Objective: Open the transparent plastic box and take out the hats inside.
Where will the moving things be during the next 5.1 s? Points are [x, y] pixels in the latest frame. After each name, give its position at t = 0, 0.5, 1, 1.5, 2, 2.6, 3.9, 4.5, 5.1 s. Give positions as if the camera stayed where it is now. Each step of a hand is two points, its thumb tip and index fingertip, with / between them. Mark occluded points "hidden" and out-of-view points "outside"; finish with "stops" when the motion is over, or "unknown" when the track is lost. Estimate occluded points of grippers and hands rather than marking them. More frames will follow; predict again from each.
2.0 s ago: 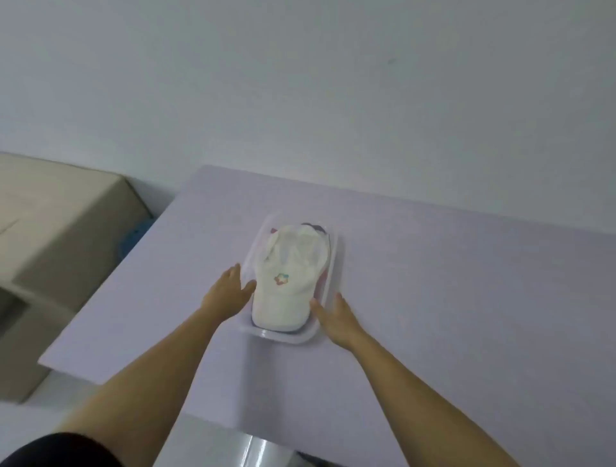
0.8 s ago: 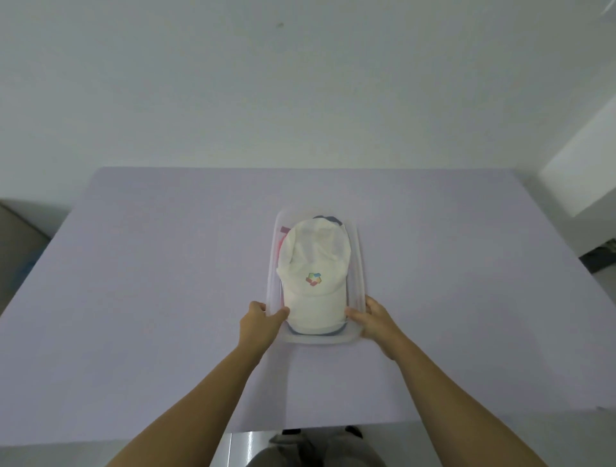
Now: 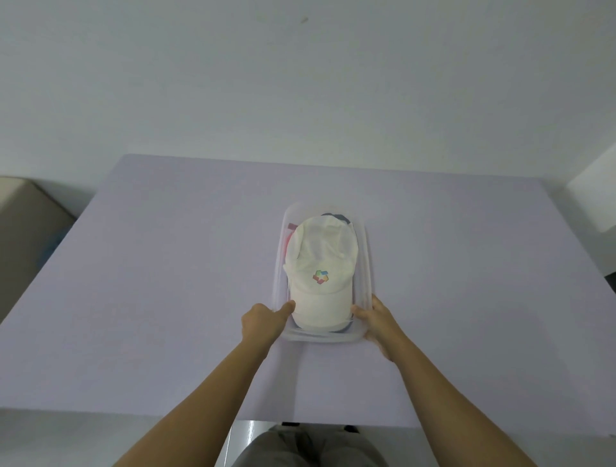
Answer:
transparent plastic lid: [321, 270] [316, 254] [229, 262] [238, 276] stops
white cap with colorful logo: [321, 272] [321, 272] [321, 272] [321, 272] [321, 272] [320, 271] [402, 237] [393, 215] [393, 215]
red cap with black patch: hidden hidden [288, 247] [288, 247] [288, 247] [288, 247] [288, 247] [288, 247] [320, 268]
left hand: [292, 300]/[273, 323] [278, 288]/[265, 278] [187, 295]/[189, 279] [200, 307]/[188, 294] [264, 260]/[248, 243] [280, 261]/[275, 248] [282, 259]/[277, 262] [283, 259]/[275, 262] [279, 263]/[274, 265]
right hand: [349, 306]/[353, 293] [365, 293]/[366, 287] [360, 319]/[370, 284] [360, 320]/[369, 284] [326, 313]/[311, 273] [337, 328]/[310, 267] [428, 269]/[399, 238] [375, 254]/[357, 228] [323, 312]/[302, 265]

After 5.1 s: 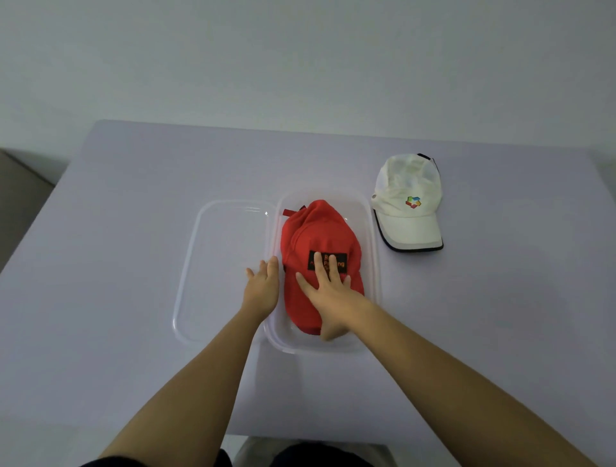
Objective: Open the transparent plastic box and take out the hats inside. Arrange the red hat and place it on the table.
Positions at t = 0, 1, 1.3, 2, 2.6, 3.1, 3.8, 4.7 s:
red cap with black patch: [321, 265] [457, 330] [435, 307] [510, 303] [510, 303] [510, 303] [510, 303] [494, 318]
dark cap with maroon brim: hidden [320, 284] [320, 284] [325, 291] [457, 244] [546, 308] stops
left hand: [272, 263]/[268, 262] [276, 259]/[273, 266] [276, 259]/[270, 265] [320, 243]/[318, 235] [468, 168]/[474, 166] [542, 250]/[528, 253] [483, 237]/[463, 223] [451, 262]/[453, 265]
right hand: [324, 322]/[300, 265] [489, 401]/[470, 356] [465, 395]/[431, 339] [343, 294]/[353, 260] [492, 250]/[523, 233] [583, 298]/[594, 296] [565, 274]/[563, 259] [472, 289]/[477, 280]

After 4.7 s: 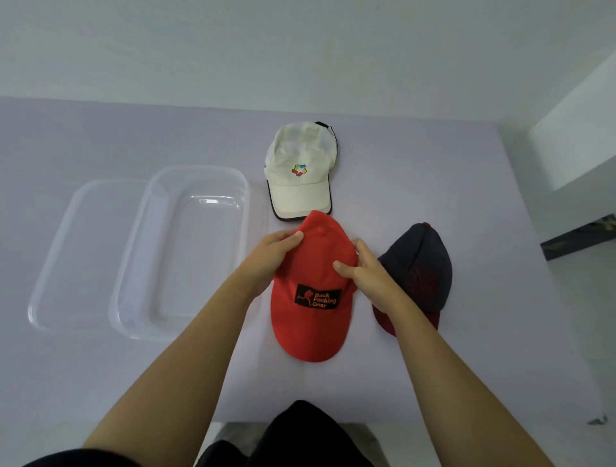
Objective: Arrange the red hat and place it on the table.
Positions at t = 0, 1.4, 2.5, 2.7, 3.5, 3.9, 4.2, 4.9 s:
red cap with black patch: [314, 287] [314, 282] [314, 277] [315, 275] [311, 270] [312, 270] [314, 280] [312, 298]
left hand: [304, 234]/[312, 237] [308, 340]/[295, 306] [306, 323]/[297, 274] [298, 318]/[292, 267] [314, 334]/[285, 262] [316, 329]/[292, 263] [303, 345]/[292, 271] [281, 255]/[282, 259]
right hand: [331, 262]/[336, 252] [340, 343]/[347, 308] [341, 318]/[346, 274] [346, 317]/[348, 272] [324, 314]/[331, 268] [319, 311]/[333, 270] [332, 324]/[337, 276] [336, 261]/[341, 253]

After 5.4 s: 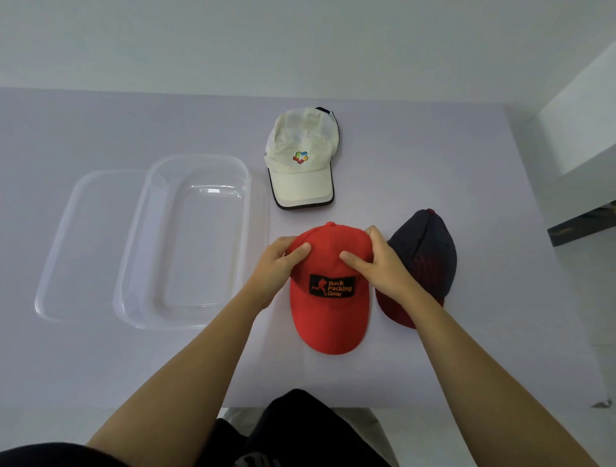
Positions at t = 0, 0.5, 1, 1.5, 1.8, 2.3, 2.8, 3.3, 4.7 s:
red cap with black patch: [330, 286] [322, 289] [332, 293] [312, 296] [319, 295] [322, 290] [312, 290] [310, 281] [307, 268]
left hand: [311, 244]/[314, 247] [321, 239]/[332, 245] [307, 219]/[324, 228] [306, 235]/[315, 245] [308, 236]/[318, 247] [280, 243]/[283, 262] [275, 236]/[283, 242] [280, 232]/[287, 235] [281, 233]/[268, 234]
right hand: [339, 251]/[352, 243] [333, 267]/[334, 244] [349, 279]/[331, 258] [345, 274]/[344, 270] [347, 257]/[339, 261] [349, 249]/[343, 256] [342, 246]/[339, 250] [335, 224]/[333, 228] [349, 228]/[353, 237]

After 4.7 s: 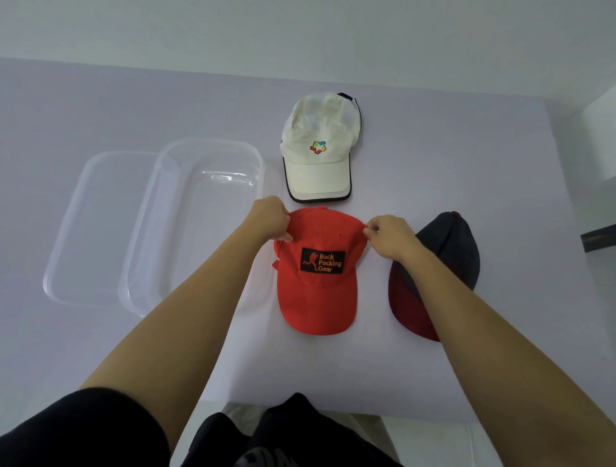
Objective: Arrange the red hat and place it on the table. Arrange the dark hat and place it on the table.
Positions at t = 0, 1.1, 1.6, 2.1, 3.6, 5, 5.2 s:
dark cap with maroon brim: [436, 272] [436, 272] [436, 274] [478, 239] [445, 239] [427, 280] [423, 284]
left hand: [293, 230]/[280, 229] [298, 335]/[289, 283] [389, 326]/[395, 278] [432, 299]/[471, 249] [414, 300]/[445, 225] [405, 192]/[432, 200] [430, 209]/[447, 220]
right hand: [366, 228]/[370, 238] [354, 332]/[353, 286] [425, 334]/[468, 299] [477, 299]/[537, 260] [452, 296]/[512, 244] [450, 352]/[462, 324] [450, 356]/[452, 327]

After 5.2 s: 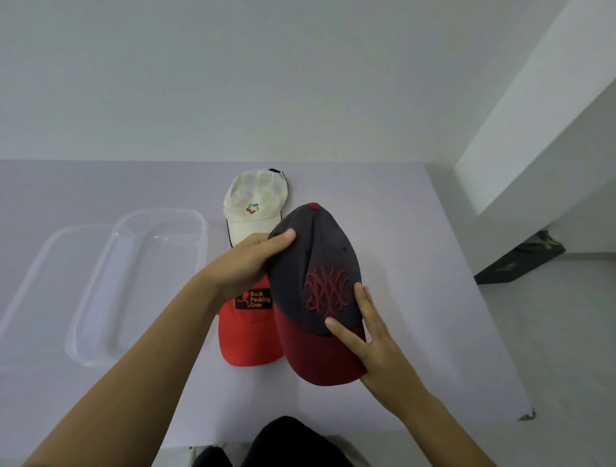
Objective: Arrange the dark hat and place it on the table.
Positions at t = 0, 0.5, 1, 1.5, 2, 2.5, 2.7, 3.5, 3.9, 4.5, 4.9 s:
dark cap with maroon brim: [317, 293] [315, 308] [323, 313] [345, 318] [348, 333] [353, 313] [354, 314] [353, 308] [348, 308] [348, 304] [348, 303]
left hand: [294, 232]/[313, 241] [310, 258]/[327, 256] [313, 240]/[293, 269] [347, 257]/[327, 276] [349, 291]/[354, 293] [345, 260]/[337, 277] [331, 259]/[329, 275] [337, 255]/[336, 267] [329, 257]/[325, 268] [329, 251]/[325, 265] [309, 267]/[307, 270]
right hand: [346, 349]/[322, 312] [341, 265]/[328, 246] [355, 244]/[338, 257] [361, 240]/[345, 254] [373, 276]/[363, 299] [377, 269]/[376, 284] [374, 268]/[374, 282] [364, 254]/[363, 273] [360, 253]/[367, 274] [370, 254]/[374, 271] [392, 271]/[383, 274]

